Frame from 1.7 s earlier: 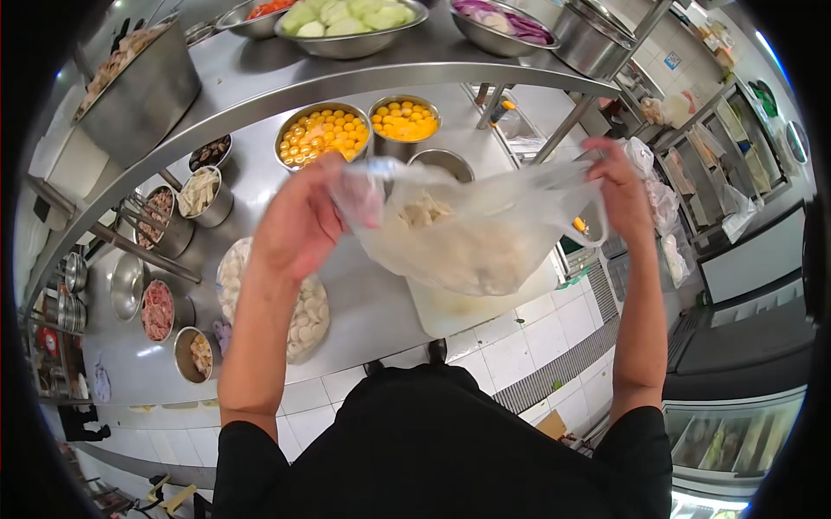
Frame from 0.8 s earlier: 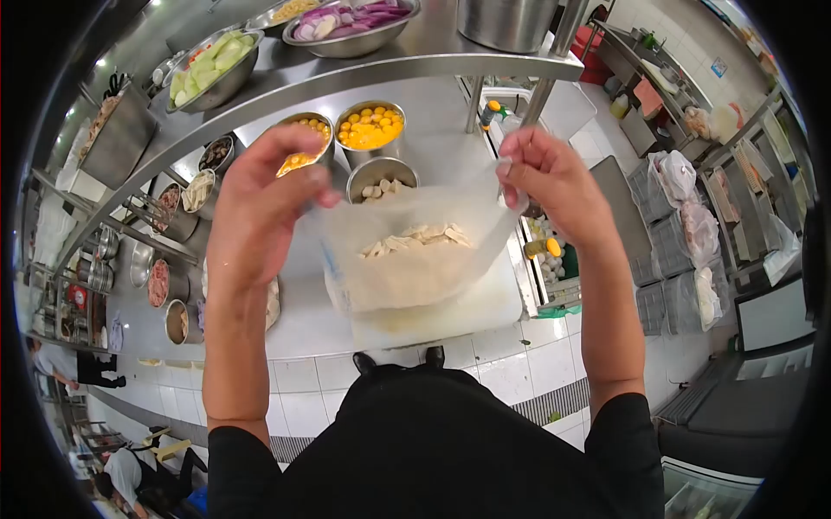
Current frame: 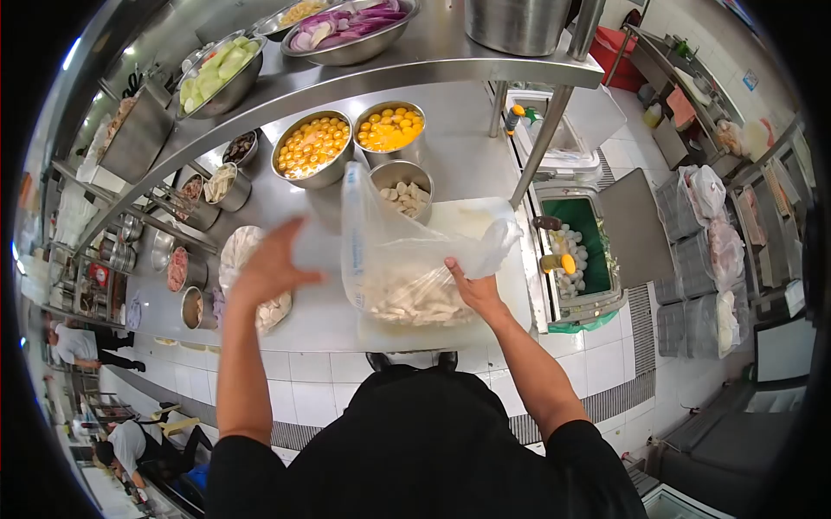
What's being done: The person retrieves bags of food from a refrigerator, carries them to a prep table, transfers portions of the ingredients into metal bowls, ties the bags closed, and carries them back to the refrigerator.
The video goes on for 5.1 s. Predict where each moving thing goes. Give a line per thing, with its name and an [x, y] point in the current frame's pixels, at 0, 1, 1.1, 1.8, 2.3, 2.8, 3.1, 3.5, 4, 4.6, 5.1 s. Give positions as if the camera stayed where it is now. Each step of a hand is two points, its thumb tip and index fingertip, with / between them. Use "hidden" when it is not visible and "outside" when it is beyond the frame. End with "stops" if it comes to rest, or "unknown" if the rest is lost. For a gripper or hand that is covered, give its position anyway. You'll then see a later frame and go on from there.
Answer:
clear plastic bag of pale food strips: [418, 279] [428, 289] [431, 293] [424, 299] [418, 292] [432, 301] [424, 307] [427, 314] [426, 305] [423, 311] [424, 297]
left hand: [326, 279]/[312, 214] [383, 250]/[395, 248] [395, 251]/[405, 252] [406, 256]/[413, 251] [377, 244]/[385, 240] [391, 242]/[397, 230] [388, 285]/[391, 272] [405, 290]/[408, 294] [413, 281]/[411, 277] [409, 273]/[410, 269] [401, 268]/[407, 266]
right hand: [445, 258]/[453, 256] [437, 241]/[432, 239] [421, 255]/[414, 250] [423, 275]/[411, 255] [422, 302]/[413, 281] [466, 270]/[470, 291] [454, 291]/[456, 282] [447, 269]/[445, 278] [428, 268]/[425, 268] [425, 283]/[412, 275] [432, 299]/[424, 292]

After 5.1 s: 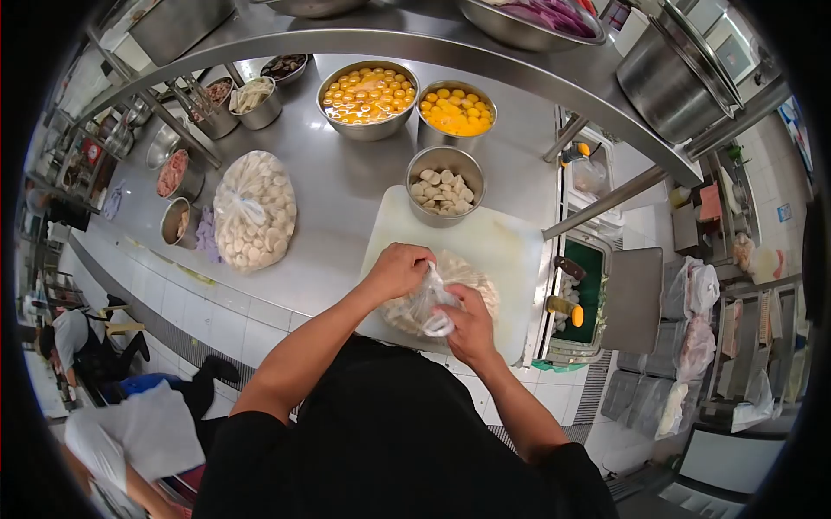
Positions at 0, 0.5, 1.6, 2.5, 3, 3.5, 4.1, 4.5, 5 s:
clear plastic bag of round white food pieces: [255, 210] [255, 208] [318, 238] [316, 237] [307, 234] [293, 231] [299, 238] stops
steel bowl of round white food pieces: [444, 184] [444, 184] [444, 184] [444, 184] [444, 184] [444, 184] [429, 177] [382, 163] [347, 164]
left hand: [427, 264]/[432, 263] [263, 193]/[242, 183] [264, 214]/[271, 203] [281, 218]/[286, 207] [244, 178]/[250, 183] [198, 182]/[211, 166] [183, 190]/[191, 182] [260, 228]/[273, 206] [265, 251]/[275, 215]
right hand: [450, 309]/[444, 299] [521, 288]/[524, 273] [307, 214]/[318, 214] [300, 227]/[307, 219] [300, 212]/[308, 201] [244, 204]/[250, 203] [359, 196]/[368, 186] [367, 193]/[369, 190] [280, 194]/[283, 190]

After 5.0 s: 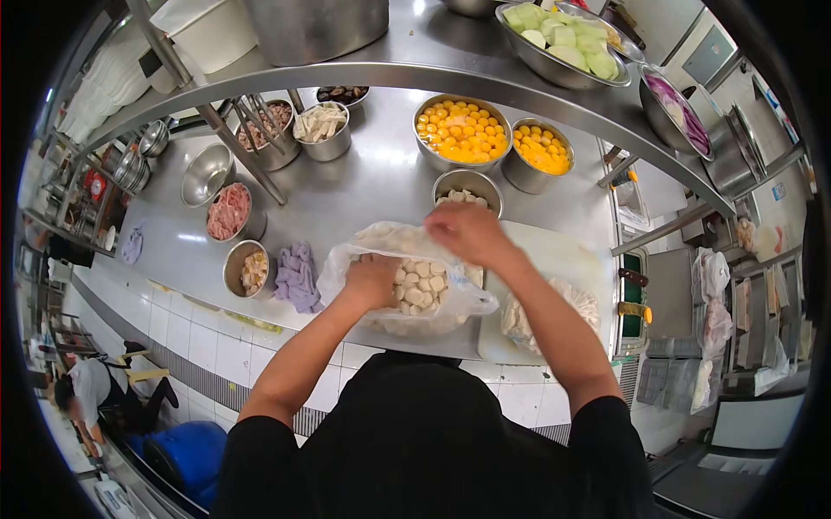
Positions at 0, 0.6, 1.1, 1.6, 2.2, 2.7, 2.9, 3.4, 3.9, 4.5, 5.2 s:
handful of round white food pieces: hidden hidden hidden [411, 244] [410, 238] [476, 199] [472, 212] hidden hidden hidden hidden
left hand: [393, 298]/[393, 258] [409, 286]/[406, 259] [397, 252]/[394, 239] [409, 224]/[409, 221] [389, 220]/[399, 215] [469, 160]/[475, 164] [476, 163]/[484, 182] [408, 280]/[408, 259] [406, 280]/[398, 247] [398, 240]/[384, 235] [385, 226]/[396, 224]
right hand: [437, 241]/[433, 236] [430, 288]/[423, 255] [418, 279]/[422, 245] [396, 252]/[404, 224] [403, 238]/[410, 222] [484, 175]/[481, 171] [487, 178]/[477, 179] [435, 261]/[431, 244] [419, 280]/[410, 252] [393, 262]/[406, 229] [399, 226]/[401, 230]

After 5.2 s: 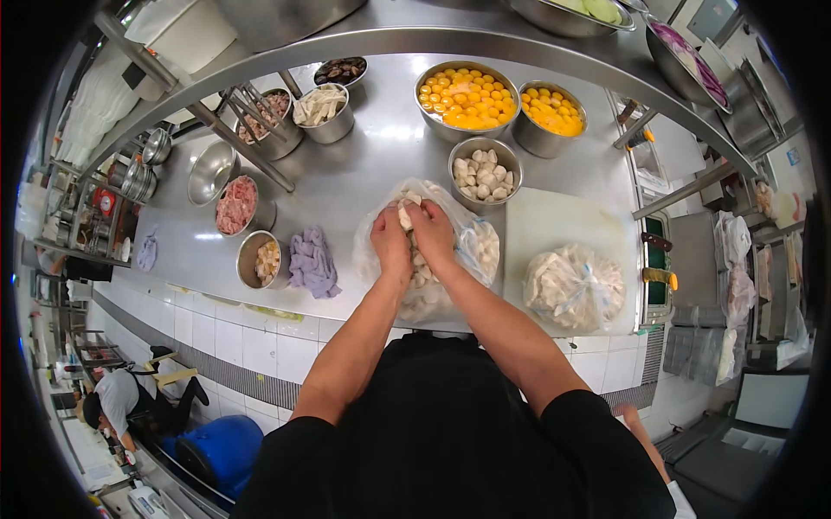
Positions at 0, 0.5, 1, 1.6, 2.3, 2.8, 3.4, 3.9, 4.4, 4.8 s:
handful of round white food pieces: [408, 214] [459, 181] [486, 169] hidden hidden hidden hidden hidden hidden hidden
handful of round white food pieces: hidden hidden hidden hidden hidden [411, 210] [409, 219] [469, 154] [494, 158] [498, 164]
left hand: [394, 201]/[406, 199] [442, 162]/[447, 157] [476, 126]/[482, 138] [408, 215]/[399, 201] [399, 206]/[400, 209] [399, 202]/[412, 207] [399, 210]/[408, 211] [457, 148]/[458, 144] [482, 144]/[488, 145] [493, 156]/[501, 145]
right hand: [409, 200]/[411, 205] [464, 165]/[467, 165] [500, 139]/[490, 143] [424, 227]/[431, 214] [413, 210]/[422, 198] [411, 204]/[415, 207] [409, 213]/[414, 209] [473, 153]/[474, 148] [505, 139]/[501, 140] [507, 148]/[505, 138]

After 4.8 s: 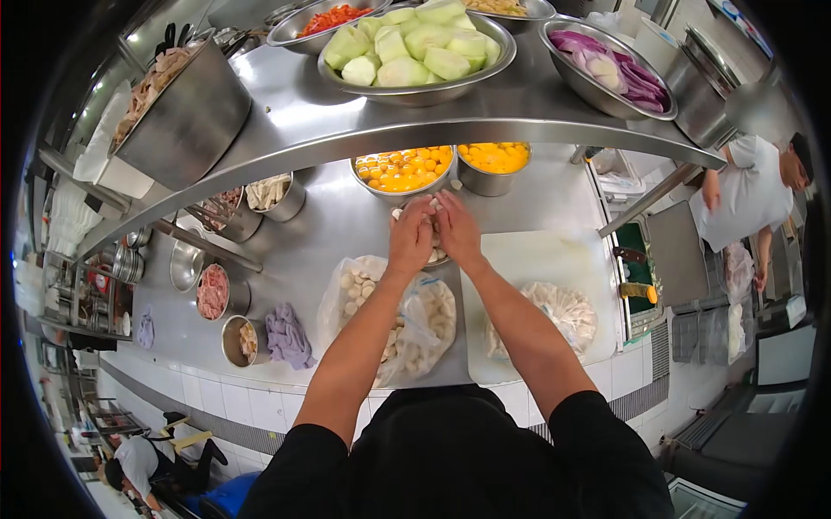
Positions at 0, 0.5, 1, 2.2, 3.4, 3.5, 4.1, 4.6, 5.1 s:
clear plastic bag of round white food pieces: [395, 319] [395, 319] [395, 319] [395, 319] [379, 304] [372, 306] [382, 327] [382, 314] [389, 307]
steel bowl of round white food pieces: [431, 234] [431, 234] [431, 234] [245, 245] [262, 245] stops
left hand: [425, 220]/[431, 207] [387, 217]/[386, 209] [377, 243]/[374, 252] [247, 267]/[253, 268] [313, 330]/[315, 314] [286, 337]/[285, 329] [377, 302]/[371, 290] [275, 324]/[261, 262] [344, 287]/[349, 287]
right hand: [441, 206]/[440, 194] [469, 192]/[464, 181] [465, 204]/[462, 201] [262, 231]/[267, 217] [456, 276]/[467, 268] [477, 274]/[484, 266] [395, 318]/[386, 257] [394, 302]/[397, 300] [391, 288]/[401, 294]

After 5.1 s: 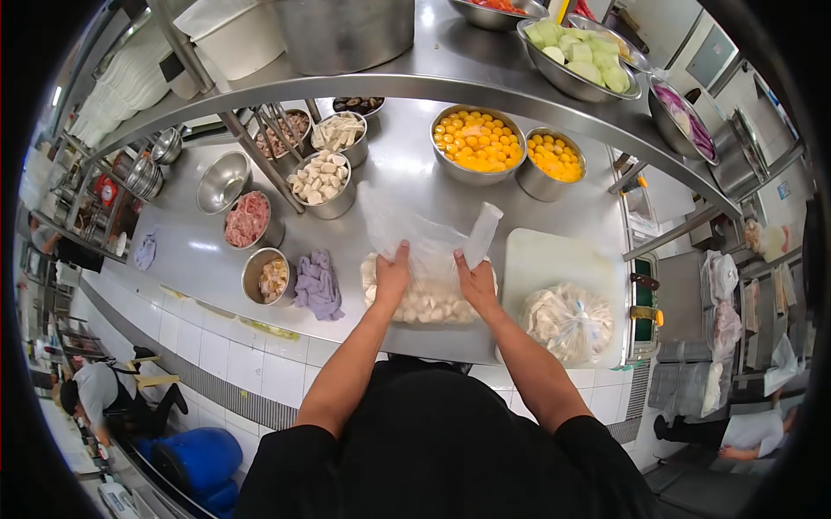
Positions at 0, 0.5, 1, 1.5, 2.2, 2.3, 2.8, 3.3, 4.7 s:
clear plastic bag of round white food pieces: [428, 278] [432, 289] [434, 290] [439, 289] [447, 287] [444, 287] [436, 289] [437, 291] [423, 285]
left hand: [407, 241]/[408, 244] [391, 235]/[405, 230] [439, 263]/[440, 254] [421, 245]/[429, 242] [425, 214]/[423, 224] [427, 220]/[419, 232] [406, 277]/[398, 273] [430, 278]/[432, 280] [399, 243]/[402, 240]
right hand: [454, 252]/[457, 262] [462, 226]/[451, 225] [441, 232]/[437, 236] [440, 276]/[436, 267] [470, 299]/[465, 295] [472, 283]/[465, 283] [475, 302]/[477, 292] [445, 265]/[441, 260] [444, 304]/[437, 286]

